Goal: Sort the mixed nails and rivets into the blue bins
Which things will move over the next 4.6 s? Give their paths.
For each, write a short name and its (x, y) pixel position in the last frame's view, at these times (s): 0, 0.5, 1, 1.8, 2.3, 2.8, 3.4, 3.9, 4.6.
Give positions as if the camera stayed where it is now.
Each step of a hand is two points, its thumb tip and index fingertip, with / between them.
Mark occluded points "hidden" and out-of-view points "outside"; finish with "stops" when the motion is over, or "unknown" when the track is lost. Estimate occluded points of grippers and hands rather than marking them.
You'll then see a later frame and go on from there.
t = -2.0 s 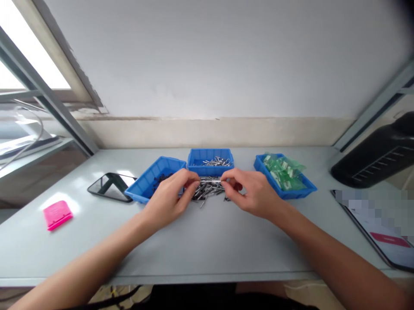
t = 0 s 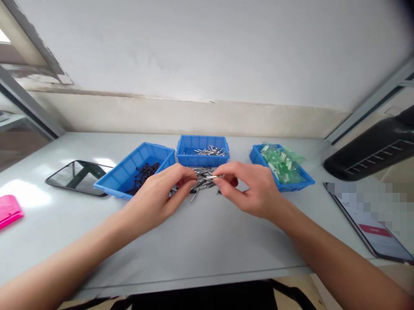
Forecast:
small bunch of silver rivets: (207, 177) (201, 181) (200, 179) (201, 192) (203, 184) (200, 192) hidden hidden hidden
left hand: (191, 184)/(193, 185) (185, 182)/(187, 184) (189, 184)/(189, 185) (196, 192)/(200, 195) (193, 191)/(195, 192) (194, 194)/(191, 199) (196, 202)/(197, 200) (191, 199)/(192, 202) (193, 193)/(193, 194)
right hand: (217, 181)/(214, 181) (210, 185)/(207, 185) (212, 184)/(210, 183) (207, 197)/(201, 193) (210, 191)/(202, 183) (210, 197)/(201, 197) (223, 164)/(220, 139) (215, 186)/(210, 186) (212, 192)/(208, 193)

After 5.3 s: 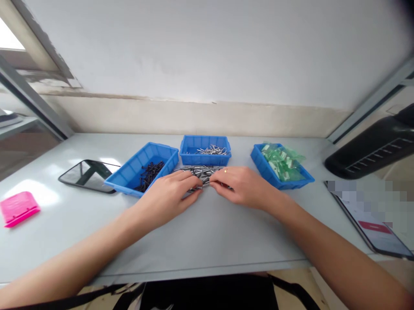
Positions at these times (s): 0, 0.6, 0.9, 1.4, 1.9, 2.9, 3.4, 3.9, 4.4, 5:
small bunch of silver rivets: (205, 185) (205, 188) (204, 187) (204, 186) (203, 191) (204, 190) (208, 187) (207, 185) (207, 188) (211, 174)
left hand: (200, 192)/(200, 192) (199, 192)/(202, 190) (199, 191)/(202, 190) (200, 193)/(202, 193) (200, 194)/(203, 192) (201, 194)/(203, 194) (198, 192)/(207, 188) (200, 190)/(204, 189) (200, 192)/(205, 190) (197, 180)/(199, 181)
right hand: (214, 186)/(213, 190) (213, 190)/(210, 193) (213, 189)/(211, 192) (212, 189)/(206, 189) (210, 193)/(210, 197) (213, 193)/(208, 193) (212, 195)/(204, 187) (215, 187)/(210, 188) (213, 190)/(210, 191) (225, 174)/(222, 175)

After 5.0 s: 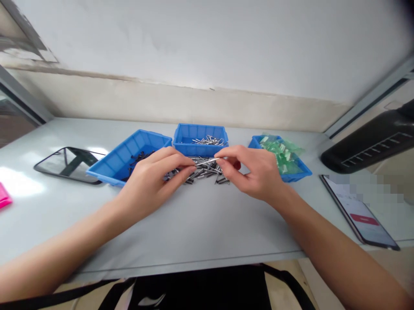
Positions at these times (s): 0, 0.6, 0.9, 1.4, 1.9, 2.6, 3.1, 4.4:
small bunch of silver rivets: (206, 162) (202, 162) (196, 169) (195, 167) (201, 181) (193, 166) (192, 158) (193, 180)
left hand: (190, 169)/(193, 170) (187, 169)/(190, 171) (188, 171)/(192, 169) (190, 175)/(191, 175) (193, 186)/(196, 186) (187, 169)/(190, 170) (183, 162)/(186, 166) (191, 186)/(192, 185)
right hand: (222, 163)/(218, 163) (217, 164)/(213, 164) (206, 176)/(204, 179) (214, 167)/(211, 168) (211, 184)/(205, 185) (211, 176)/(207, 178) (210, 181)/(204, 175) (218, 171)/(215, 174)

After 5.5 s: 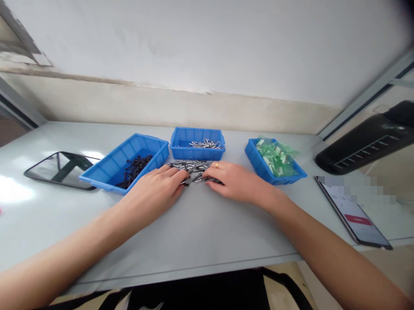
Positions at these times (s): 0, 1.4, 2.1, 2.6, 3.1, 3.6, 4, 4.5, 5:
small bunch of silver rivets: hidden (198, 171) (195, 172) (197, 182) (194, 178) (198, 179) (197, 180) (195, 176) (189, 177)
left hand: (181, 183)/(185, 182) (190, 178)/(189, 176) (190, 178)/(192, 174) (191, 185)/(195, 181) (191, 182)/(194, 181) (190, 184)/(194, 181) (190, 184)/(194, 182) (189, 182)/(192, 181) (188, 180)/(192, 179)
right hand: (209, 181)/(204, 182) (208, 172)/(204, 174) (209, 175)/(207, 179) (204, 183)/(206, 188) (207, 181)/(206, 184) (206, 179)/(203, 181) (206, 184)/(201, 184) (202, 183)/(203, 189) (207, 178)/(204, 181)

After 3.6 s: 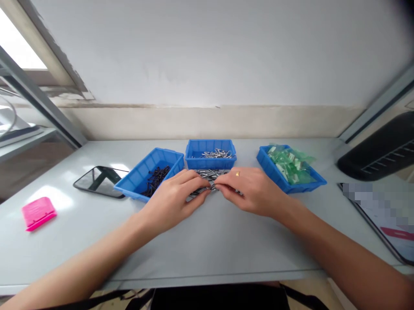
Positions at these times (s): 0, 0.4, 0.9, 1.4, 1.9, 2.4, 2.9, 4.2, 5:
small bunch of silver rivets: (213, 187) (212, 188) (210, 184) (204, 185) (211, 185) (212, 186) (213, 178) (210, 174) (212, 177)
left hand: (206, 191)/(209, 189) (206, 192)/(209, 190) (205, 190)/(208, 188) (204, 188)/(207, 187) (206, 190)/(211, 189) (207, 190)/(214, 186) (203, 183)/(205, 184) (197, 177)/(197, 180) (202, 179)/(200, 182)
right hand: (221, 187)/(217, 188) (221, 191)/(215, 191) (216, 191)/(217, 196) (221, 185)/(218, 188) (219, 192)/(212, 188) (217, 194)/(212, 195) (221, 183)/(220, 182) (221, 180)/(217, 178) (223, 179)/(220, 180)

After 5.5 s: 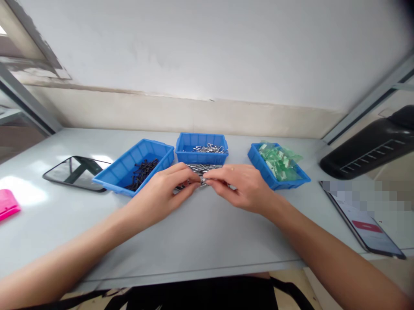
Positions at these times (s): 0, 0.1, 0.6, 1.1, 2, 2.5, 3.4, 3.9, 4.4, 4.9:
small bunch of silver rivets: (202, 180) (203, 176) (197, 175) (198, 173) (202, 180) (220, 169) hidden hidden hidden hidden
black screw: hidden hidden hidden hidden hidden hidden (190, 190) (192, 193) (194, 192) (189, 201)
left hand: (196, 186)/(199, 187) (195, 183)/(197, 184) (190, 177)/(191, 179) (190, 176)/(192, 177) (194, 184)/(197, 186) (196, 187)/(197, 187) (190, 192)/(194, 189) (192, 194)/(195, 193) (189, 192)/(193, 194) (192, 184)/(194, 184)
right hand: (212, 183)/(203, 182) (214, 179)/(208, 177) (208, 183)/(204, 184) (211, 180)/(208, 179) (211, 186)/(204, 182) (221, 165)/(219, 175) (220, 162)/(213, 156) (214, 173)/(207, 173) (209, 184)/(201, 185) (209, 182)/(203, 178)

